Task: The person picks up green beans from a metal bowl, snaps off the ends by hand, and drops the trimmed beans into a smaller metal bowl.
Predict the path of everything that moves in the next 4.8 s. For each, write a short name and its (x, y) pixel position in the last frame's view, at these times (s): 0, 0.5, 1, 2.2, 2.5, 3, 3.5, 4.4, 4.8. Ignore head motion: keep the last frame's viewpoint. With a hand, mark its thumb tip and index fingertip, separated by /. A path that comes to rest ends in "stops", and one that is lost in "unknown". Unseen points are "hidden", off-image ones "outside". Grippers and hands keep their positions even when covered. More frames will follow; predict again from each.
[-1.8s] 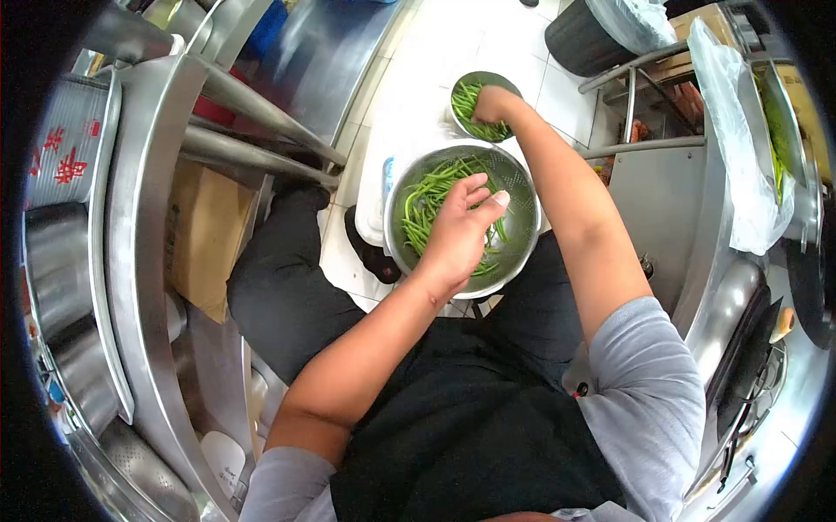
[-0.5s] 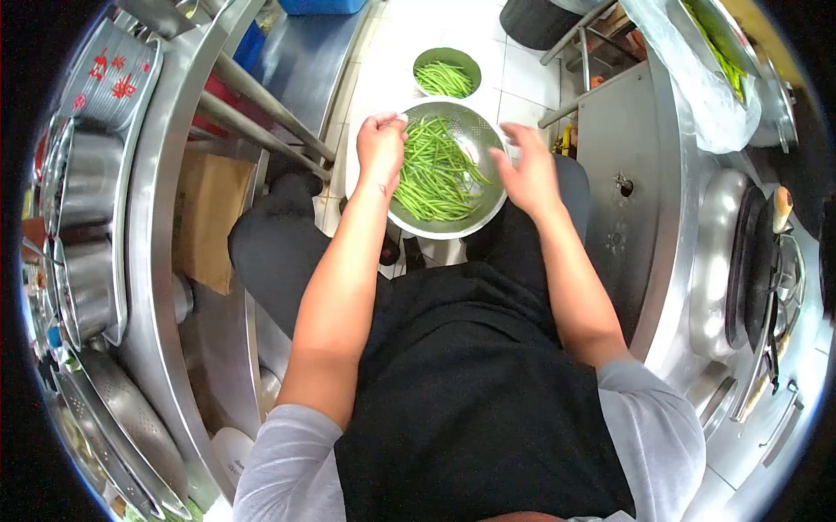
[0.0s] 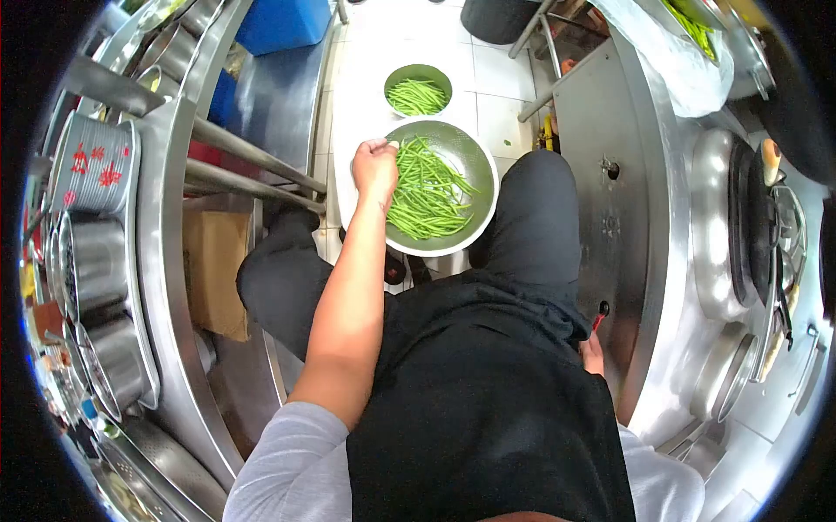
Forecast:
handful of green beans: hidden hidden hidden hidden (427, 165) (417, 156) (422, 154) (384, 159) (392, 160)
left hand: (394, 147)/(385, 145) (392, 141)/(382, 136) (394, 140)/(387, 138) (400, 163)/(395, 161) (421, 167)/(420, 168) (412, 151)/(417, 150) (416, 163)/(415, 165) (382, 164)/(383, 165) (395, 168)/(395, 165)
right hand: (575, 336)/(579, 326) (574, 337)/(573, 327) (570, 336)/(567, 326) (455, 169)/(457, 165) (459, 163)/(462, 162) (444, 174)/(450, 170) (438, 201)/(449, 193) (456, 182)/(452, 172) (435, 183)/(431, 173)

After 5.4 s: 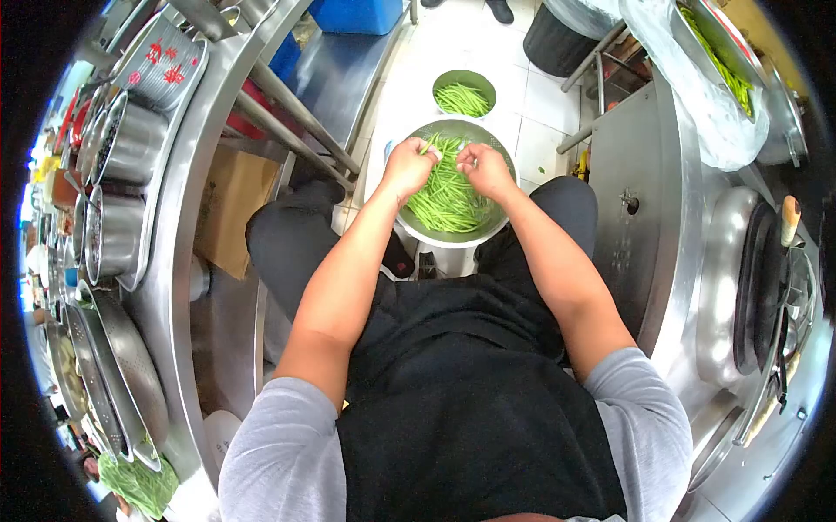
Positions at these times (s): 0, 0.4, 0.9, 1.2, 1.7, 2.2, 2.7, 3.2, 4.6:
handful of green beans: (428, 146) (426, 157) (441, 146) (450, 155) (419, 144) (423, 138) (396, 133) (403, 142) (424, 144)
left hand: (438, 154)/(436, 156) (424, 141)/(437, 139) (452, 152)/(449, 153) (449, 162)/(442, 157) (421, 147)/(418, 142) (429, 133)/(431, 139) (395, 121)/(399, 121) (415, 142)/(416, 142) (433, 145)/(434, 145)
right hand: (461, 167)/(460, 160) (457, 191)/(458, 189) (464, 148)/(463, 144) (463, 154)/(462, 153) (460, 158)/(459, 158) (452, 165)/(451, 165) (479, 168)/(481, 158) (465, 168)/(469, 170) (448, 164)/(455, 161)

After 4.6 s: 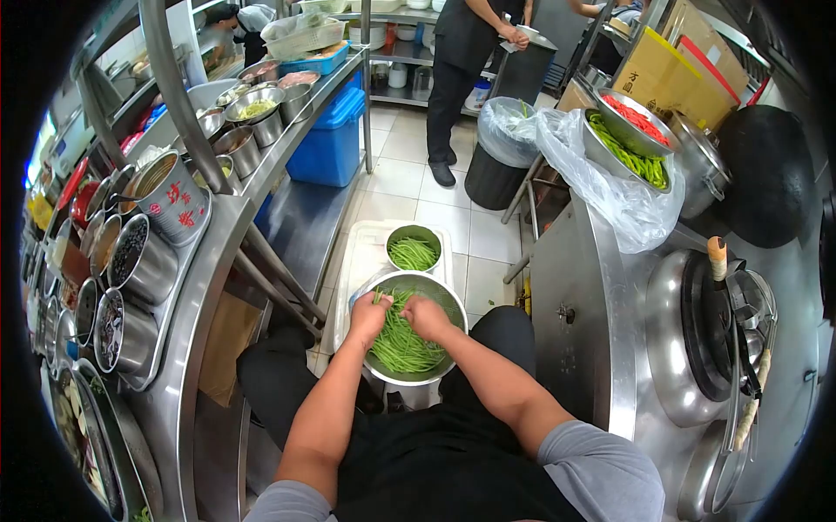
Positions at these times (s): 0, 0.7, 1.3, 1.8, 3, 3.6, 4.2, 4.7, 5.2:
handful of green beans: (383, 299) (385, 302) (384, 301) (383, 301) (398, 299) (402, 304) (407, 306) stops
left hand: (390, 299)/(391, 299) (394, 303)/(387, 303) (392, 303)/(388, 303) (390, 302)/(387, 303) (409, 300)/(404, 303) (412, 304)/(407, 305) (408, 309)/(402, 311) (411, 312)/(405, 310) (411, 316)/(408, 311)
right hand: (404, 314)/(409, 311) (417, 323)/(419, 315) (411, 315)/(412, 308) (412, 315)/(414, 313) (419, 304)/(420, 302) (417, 306)/(420, 308) (425, 304)/(428, 299) (419, 310)/(421, 308) (421, 306)/(424, 305)

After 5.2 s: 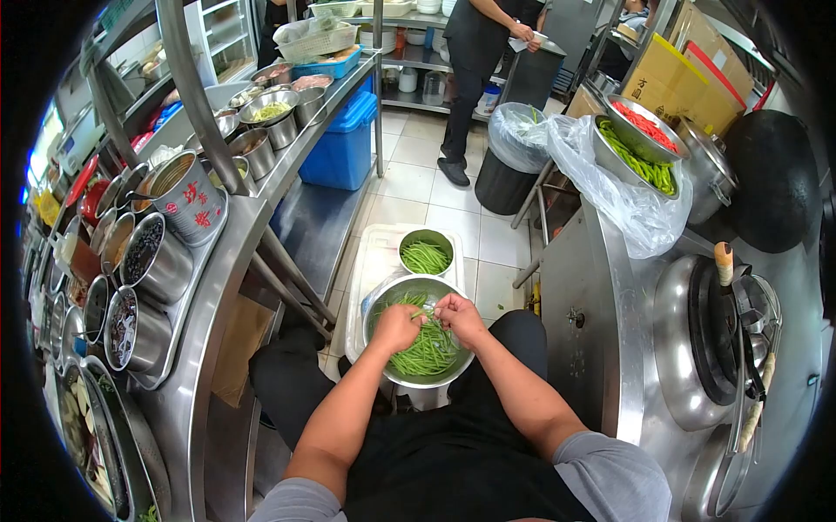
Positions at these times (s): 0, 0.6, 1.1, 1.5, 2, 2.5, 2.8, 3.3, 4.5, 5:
handful of green beans: (423, 312) (424, 318) (427, 319) (415, 315) (408, 312) (396, 291) (408, 301) (392, 292) (391, 300) (393, 310)
left hand: (425, 319)/(421, 314) (426, 322)/(426, 318) (430, 327)/(426, 320) (416, 319)/(410, 323) (409, 319)/(406, 317) (406, 292)/(408, 293) (417, 305)/(416, 304) (403, 293)/(403, 293) (401, 298)/(401, 298) (389, 299)/(391, 296)
right hand: (435, 310)/(438, 308) (433, 320)/(435, 317) (435, 311)/(442, 314) (435, 314)/(439, 317) (426, 319)/(430, 324) (432, 322)/(435, 318) (417, 323)/(417, 325) (422, 308)/(421, 314) (433, 307)/(435, 307) (427, 338)/(432, 324)

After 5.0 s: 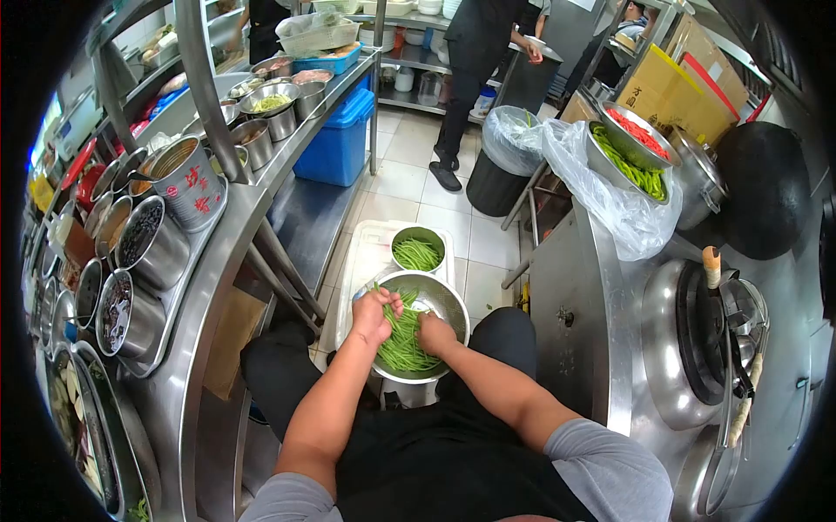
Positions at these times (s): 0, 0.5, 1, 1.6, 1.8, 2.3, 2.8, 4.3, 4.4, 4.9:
handful of green beans: (387, 304) (391, 299) (395, 296) (416, 302) (415, 300) (397, 296) (402, 292) (401, 309) stops
left hand: (383, 293)/(385, 290) (396, 293)/(400, 296) (400, 294)/(402, 296) (421, 310)/(415, 304) (421, 309)/(415, 304) (404, 294)/(406, 303) (402, 293)/(406, 298) (405, 312)/(399, 313) (402, 311)/(397, 310) (415, 307)/(420, 308)
right hand: (418, 333)/(423, 320) (429, 304)/(433, 306) (423, 302)/(425, 304) (434, 291)/(434, 293) (436, 291)/(435, 294) (447, 285)/(447, 286) (425, 296)/(425, 294) (424, 310)/(424, 309) (429, 324)/(426, 323) (407, 333)/(405, 332)

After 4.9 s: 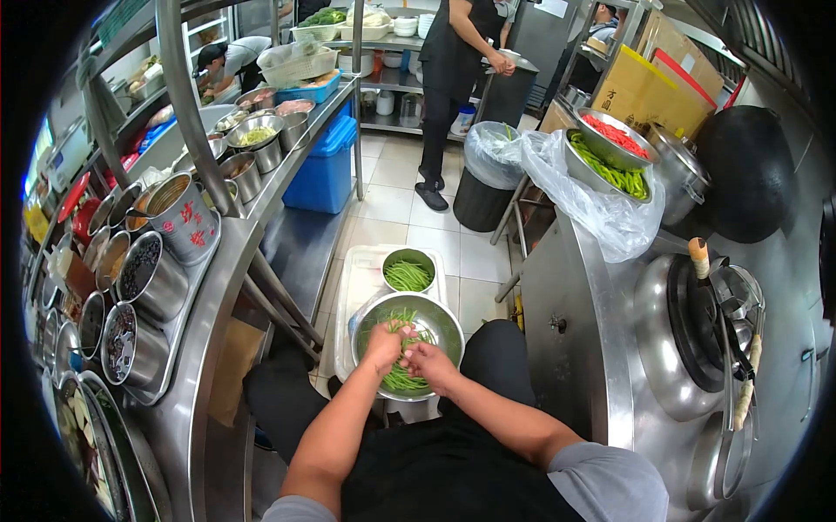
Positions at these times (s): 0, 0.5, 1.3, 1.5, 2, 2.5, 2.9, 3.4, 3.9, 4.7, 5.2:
handful of green beans: (398, 328) (392, 316) (388, 317) (389, 319) (415, 329) (400, 318) (401, 314) (377, 325) (387, 324) (415, 325) (420, 331)
left hand: (408, 326)/(413, 327) (400, 317)/(403, 316) (393, 314)/(396, 315) (395, 317)/(398, 317) (416, 324)/(416, 319) (403, 314)/(402, 311) (405, 319)/(402, 314) (367, 297)/(376, 313) (395, 321)/(398, 323) (422, 324)/(422, 328) (422, 334)/(424, 331)
right hand: (403, 352)/(401, 352) (418, 332)/(419, 337) (414, 331)/(411, 331) (415, 333)/(415, 337) (426, 327)/(419, 332) (420, 324)/(421, 332) (411, 346)/(415, 348) (419, 356)/(425, 342) (436, 327)/(438, 325) (427, 324)/(427, 317) (428, 327)/(427, 325)

